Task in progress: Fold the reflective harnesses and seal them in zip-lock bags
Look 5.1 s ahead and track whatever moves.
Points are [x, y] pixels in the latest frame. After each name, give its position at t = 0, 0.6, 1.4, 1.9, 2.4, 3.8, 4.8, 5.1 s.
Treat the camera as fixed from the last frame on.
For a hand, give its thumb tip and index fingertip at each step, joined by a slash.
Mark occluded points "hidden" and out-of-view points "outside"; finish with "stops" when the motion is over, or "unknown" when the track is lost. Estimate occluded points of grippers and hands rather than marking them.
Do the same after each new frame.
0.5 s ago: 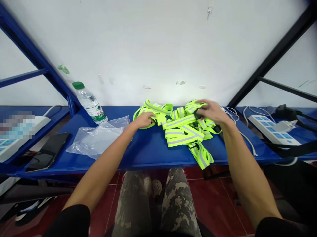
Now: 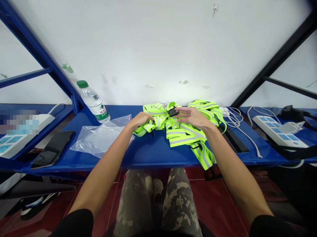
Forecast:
neon yellow reflective harness: [158, 120] [158, 125] [158, 122] [159, 122] [159, 123] [166, 111] [163, 123] [161, 124]
left hand: [151, 119]/[154, 120] [161, 126]/[160, 122] [163, 113]/[160, 110] [160, 115]/[155, 108] [160, 118]/[156, 110] [144, 70]/[141, 70] [163, 111]/[161, 109] [161, 115]/[164, 104]
right hand: [177, 119]/[175, 111] [174, 113]/[175, 115] [168, 118]/[166, 119] [171, 115]/[172, 120] [171, 115]/[172, 120] [204, 69]/[208, 70] [177, 113]/[178, 110] [175, 117]/[179, 114]

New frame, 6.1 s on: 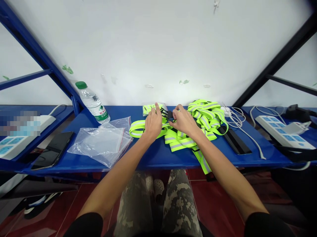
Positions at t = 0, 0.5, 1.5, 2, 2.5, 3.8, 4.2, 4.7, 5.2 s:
neon yellow reflective harness: [163, 126] [163, 126] [160, 116] [163, 126] [162, 127] [157, 116] [154, 113] [150, 112] [155, 112]
left hand: [156, 118]/[157, 104] [156, 118]/[156, 102] [147, 106]/[148, 103] [143, 112]/[141, 112] [158, 96]/[163, 98] [163, 77]/[161, 74] [160, 82]/[148, 69] [159, 80]/[149, 70] [143, 84]/[128, 79]
right hand: [171, 121]/[174, 119] [170, 122]/[172, 120] [194, 102]/[190, 97] [204, 98]/[203, 98] [182, 92]/[183, 101] [164, 112]/[163, 98] [168, 106]/[170, 95] [163, 113]/[164, 96] [190, 102]/[189, 99]

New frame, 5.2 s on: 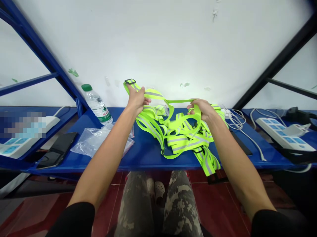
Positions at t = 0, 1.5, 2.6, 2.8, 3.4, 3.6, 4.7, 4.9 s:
neon yellow reflective harness: [157, 113] [175, 81] [166, 117] [167, 117] [168, 116] [170, 112] [161, 128] [161, 128]
left hand: [145, 86]/[131, 82] [144, 65]/[139, 71] [142, 112]/[145, 112] [138, 114]/[140, 114] [128, 117]/[130, 118] [131, 111]/[132, 112] [170, 143]/[167, 135] [176, 144]/[174, 140]
right hand: [191, 104]/[190, 101] [201, 67]/[201, 61] [193, 105]/[191, 99] [197, 109]/[196, 105] [209, 118]/[211, 117] [210, 112]/[221, 110] [188, 140]/[190, 140] [189, 138]/[188, 134]

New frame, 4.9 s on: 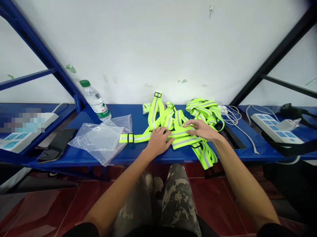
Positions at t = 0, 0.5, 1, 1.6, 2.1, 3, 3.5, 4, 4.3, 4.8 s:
neon yellow reflective harness: [191, 140] [191, 140] [193, 123] stops
left hand: [173, 139]/[171, 135] [174, 133]/[171, 131] [157, 126]/[157, 135] [163, 128]/[156, 128] [155, 135]/[156, 133] [134, 143]/[127, 128] [162, 132]/[164, 127] [166, 139]/[167, 135] [163, 143]/[165, 133] [163, 141]/[168, 136]
right hand: [186, 132]/[185, 128] [171, 134]/[169, 121] [177, 126]/[181, 118] [168, 137]/[160, 131] [169, 138]/[163, 136] [161, 140]/[157, 134] [162, 141]/[160, 137] [169, 142]/[165, 136] [169, 140]/[166, 139] [170, 142]/[165, 136]

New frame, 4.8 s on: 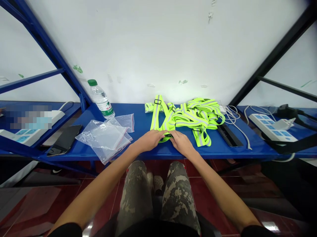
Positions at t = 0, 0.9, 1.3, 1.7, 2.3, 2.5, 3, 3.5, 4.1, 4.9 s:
left hand: [164, 137]/[169, 133] [166, 133]/[164, 135] [167, 132]/[166, 129] [163, 131]/[163, 130] [161, 130]/[160, 133] [160, 126]/[159, 131] [159, 120]/[156, 126] [158, 123]/[156, 125] [159, 129]/[159, 130] [158, 122]/[157, 122]
right hand: [171, 138]/[166, 133] [168, 133]/[166, 132] [169, 132]/[165, 129] [167, 135]/[162, 132] [165, 139]/[163, 133] [165, 136]/[163, 133] [167, 127]/[164, 128] [163, 137]/[164, 132] [164, 136]/[163, 130] [163, 124]/[163, 128]

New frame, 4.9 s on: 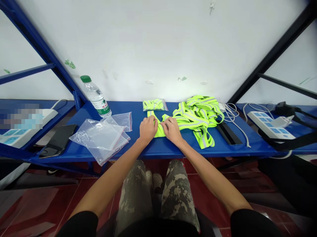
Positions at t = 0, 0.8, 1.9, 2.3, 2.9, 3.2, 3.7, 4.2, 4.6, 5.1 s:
neon yellow reflective harness: [159, 127] [160, 127] [158, 125] [160, 126] [155, 128] [154, 127] [157, 122] stops
clear zip-lock bag: [121, 121] [121, 121] [121, 121] [121, 121] [121, 121] [121, 121] [138, 118] stops
left hand: [157, 120]/[155, 120] [156, 122]/[156, 119] [154, 114]/[153, 114] [158, 122]/[156, 113] [146, 116]/[146, 110] [147, 116]/[145, 110] [149, 123]/[152, 115] [150, 124]/[153, 113] stops
right hand: [162, 123]/[162, 127] [161, 137]/[160, 128] [156, 129]/[156, 120] [157, 131]/[156, 118] [150, 133]/[150, 123] [150, 130]/[150, 123] [155, 127]/[157, 118] [155, 128]/[158, 118] [156, 129]/[157, 112] [157, 130]/[156, 118]

